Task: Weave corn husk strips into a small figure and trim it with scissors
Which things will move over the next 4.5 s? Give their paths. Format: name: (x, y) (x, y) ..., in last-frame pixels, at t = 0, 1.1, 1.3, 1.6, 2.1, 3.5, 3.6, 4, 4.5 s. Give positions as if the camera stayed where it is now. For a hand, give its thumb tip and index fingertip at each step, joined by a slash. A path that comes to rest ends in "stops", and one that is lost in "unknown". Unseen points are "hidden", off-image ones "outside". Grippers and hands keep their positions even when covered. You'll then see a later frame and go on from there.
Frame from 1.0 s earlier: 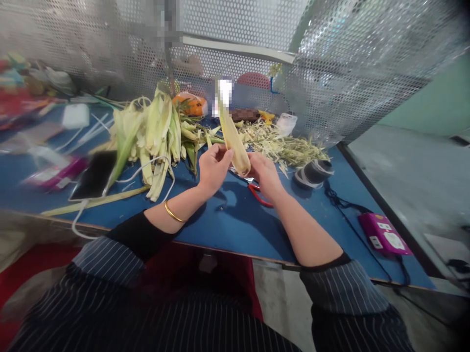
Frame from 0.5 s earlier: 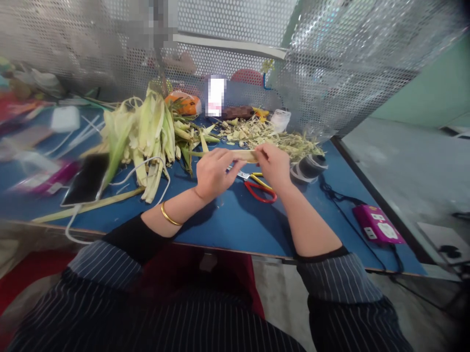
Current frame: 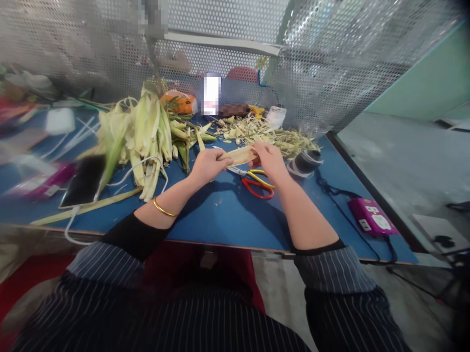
pale corn husk strip: (235, 156) (213, 136) (215, 138) (221, 144) (221, 143) (220, 142) (217, 136) (221, 141) (223, 144)
scissors with red and yellow handles: (253, 180) (260, 163) (257, 169) (257, 170) (258, 170) (264, 169) (262, 175) (270, 167) (252, 175)
left hand: (231, 161)/(225, 168) (210, 142)/(206, 150) (214, 144)/(210, 152) (220, 149)/(216, 155) (220, 149)/(214, 156) (218, 148)/(212, 156) (215, 144)/(210, 153) (218, 147)/(212, 155) (221, 150)/(214, 157)
right hand: (255, 143)/(250, 153) (250, 166)/(252, 163) (246, 170)/(248, 167) (244, 168)/(247, 166) (243, 168)/(246, 167) (251, 164)/(258, 160) (252, 176)/(257, 170) (259, 166)/(263, 166) (253, 176)/(255, 168)

